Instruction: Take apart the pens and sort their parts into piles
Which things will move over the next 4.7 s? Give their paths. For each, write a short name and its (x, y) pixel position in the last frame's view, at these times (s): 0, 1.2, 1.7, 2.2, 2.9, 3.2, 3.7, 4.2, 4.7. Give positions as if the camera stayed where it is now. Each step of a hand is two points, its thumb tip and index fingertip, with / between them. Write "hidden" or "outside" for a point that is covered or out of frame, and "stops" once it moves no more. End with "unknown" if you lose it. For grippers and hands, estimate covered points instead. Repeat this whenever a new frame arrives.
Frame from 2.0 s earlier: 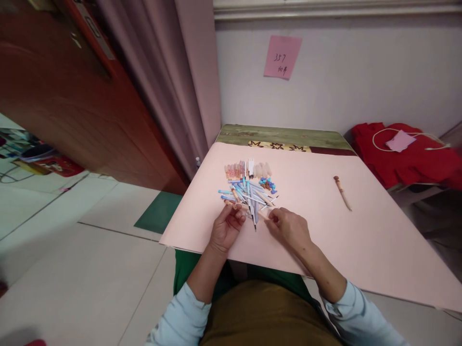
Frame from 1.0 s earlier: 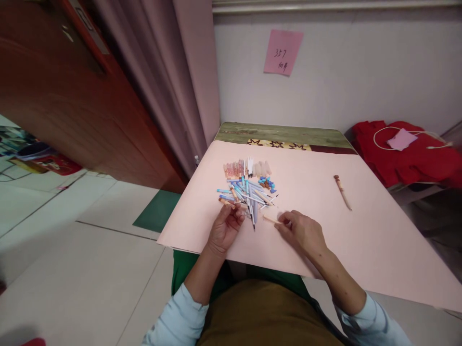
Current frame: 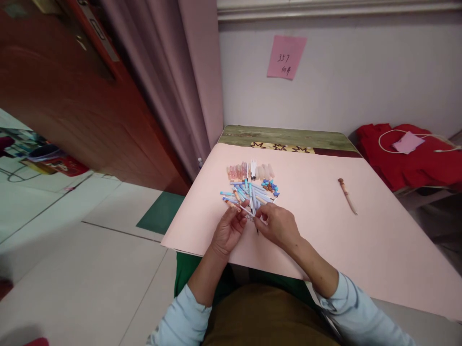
beige pen barrel: hidden (275, 231) (270, 229) (260, 226) (261, 221) (259, 223) (262, 205) (267, 177) (273, 169)
pen top with brown knob: (235, 207) (235, 206) (235, 206) (237, 208) (240, 208) (237, 210) (236, 194) (246, 169) (252, 158)
left hand: (237, 208)/(240, 205) (235, 208)/(236, 206) (236, 208)/(237, 207) (236, 209)/(238, 206) (236, 209)/(239, 207) (237, 210)/(239, 208) (239, 194)/(242, 194) (251, 169)/(250, 169) (257, 159)/(257, 159)
right hand: (259, 217)/(259, 219) (284, 238)/(284, 241) (276, 234)/(275, 236) (266, 233)/(266, 237) (267, 229)/(267, 228) (265, 228)/(265, 226) (264, 206)/(263, 205) (268, 179)/(268, 176) (277, 172)/(277, 169)

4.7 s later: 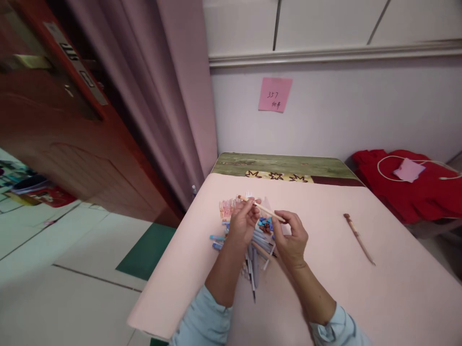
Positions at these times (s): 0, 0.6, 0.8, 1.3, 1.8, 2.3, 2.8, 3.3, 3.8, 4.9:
left hand: (254, 202)/(253, 201) (258, 200)/(257, 199) (259, 201)/(259, 202) (258, 201)/(258, 202) (255, 200)/(254, 203) (257, 201)/(258, 203) (260, 202)/(261, 204) (260, 202)/(260, 205) (258, 202)/(259, 204) (262, 203)/(264, 206)
right hand: (277, 220)/(277, 215) (281, 214)/(281, 210) (280, 214)/(280, 211) (276, 217)/(277, 215) (270, 219)/(276, 211) (277, 217)/(272, 226) (272, 219)/(271, 220) (270, 218)/(270, 218) (276, 216)/(272, 229) (272, 218)/(274, 216)

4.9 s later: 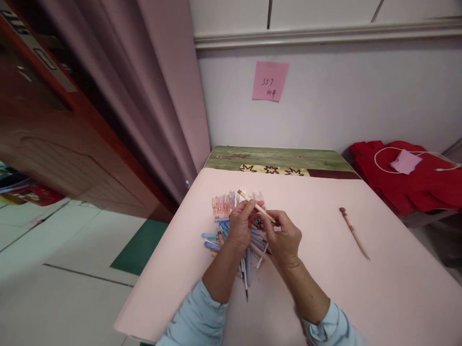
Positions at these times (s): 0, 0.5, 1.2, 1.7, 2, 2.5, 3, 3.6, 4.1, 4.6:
beige pen barrel: (266, 214) (262, 213) (267, 211) (261, 211) (263, 213) (261, 220) (263, 220) (257, 230) (261, 238) (263, 232)
pen top with brown knob: (245, 196) (245, 195) (245, 201) (238, 200) (241, 208) (234, 224) (236, 229) (232, 226) (241, 224) (249, 217)
left hand: (254, 200)/(257, 203) (255, 201)/(258, 205) (238, 196)/(241, 198) (232, 194)/(234, 196) (239, 202)/(238, 203) (247, 217)/(247, 218) (245, 218)/(253, 220) (239, 224)/(234, 224) (254, 229)/(247, 227) (259, 230)/(250, 222)
right hand: (265, 216)/(267, 213) (264, 216)/(262, 218) (268, 214)/(268, 212) (266, 215)/(267, 212) (267, 217)/(269, 211) (273, 221)/(271, 216) (280, 218)/(273, 214) (269, 231)/(264, 226) (256, 242)/(256, 240) (265, 238)/(261, 235)

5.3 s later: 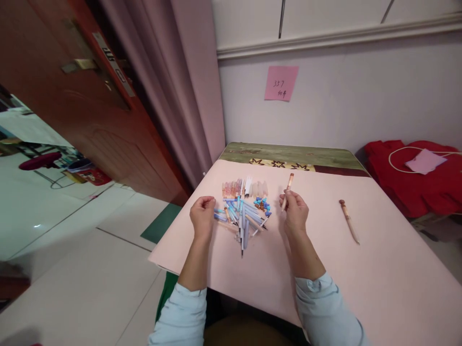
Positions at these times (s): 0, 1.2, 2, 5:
beige pen barrel: (286, 197) (267, 196) (258, 206) (349, 220)
pen top with brown knob: (290, 180) (259, 184) (245, 198) (342, 204)
left hand: (215, 200)/(215, 199) (245, 188)/(242, 192) (235, 194)/(236, 189) unknown
right hand: (287, 191)/(285, 193) (269, 194)/(265, 195) (256, 206)/(254, 206) (358, 218)/(357, 222)

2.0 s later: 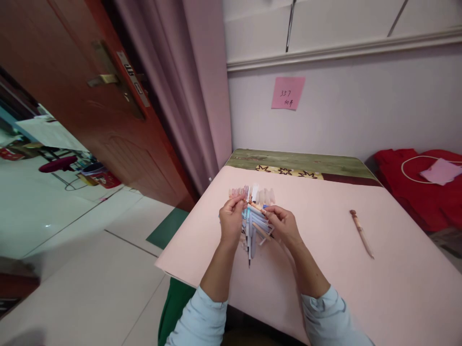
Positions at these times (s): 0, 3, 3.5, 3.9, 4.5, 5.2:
beige pen barrel: (266, 213) (363, 232) (369, 242) stops
pen top with brown knob: (253, 205) (354, 214) (358, 219) stops
right hand: (265, 214)/(262, 214) (372, 230)/(371, 234) (304, 209)/(302, 208) (262, 237)/(267, 234) (287, 218)/(285, 221) (284, 221)/(284, 224)

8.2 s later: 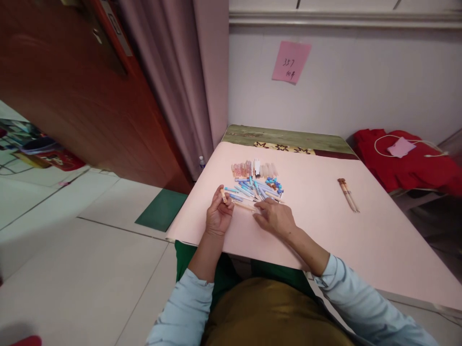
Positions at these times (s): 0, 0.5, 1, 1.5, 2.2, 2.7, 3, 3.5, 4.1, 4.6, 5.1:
pen top with brown knob: (224, 195) (229, 196) (229, 197) (230, 198) (234, 197) (233, 196) (234, 196) (233, 196) (231, 195) (223, 195) (235, 197)
left hand: (224, 195)/(223, 187) (228, 196)/(227, 188) (228, 196)/(229, 189) (230, 197)/(230, 190) (232, 197)/(231, 195) (231, 197)/(230, 194) (231, 198)/(230, 196) (230, 197)/(229, 196) (227, 195)/(228, 195) (220, 193)/(221, 195) (234, 198)/(233, 195)
right hand: (258, 213)/(257, 207) (262, 213)/(262, 210) (263, 207)/(264, 205) (251, 205)/(254, 204) (251, 195)/(252, 195) (243, 196)/(243, 194) (242, 198)/(243, 196) (240, 198)/(239, 196) (246, 199)/(244, 191) (235, 218)/(233, 219) (259, 201)/(255, 199)

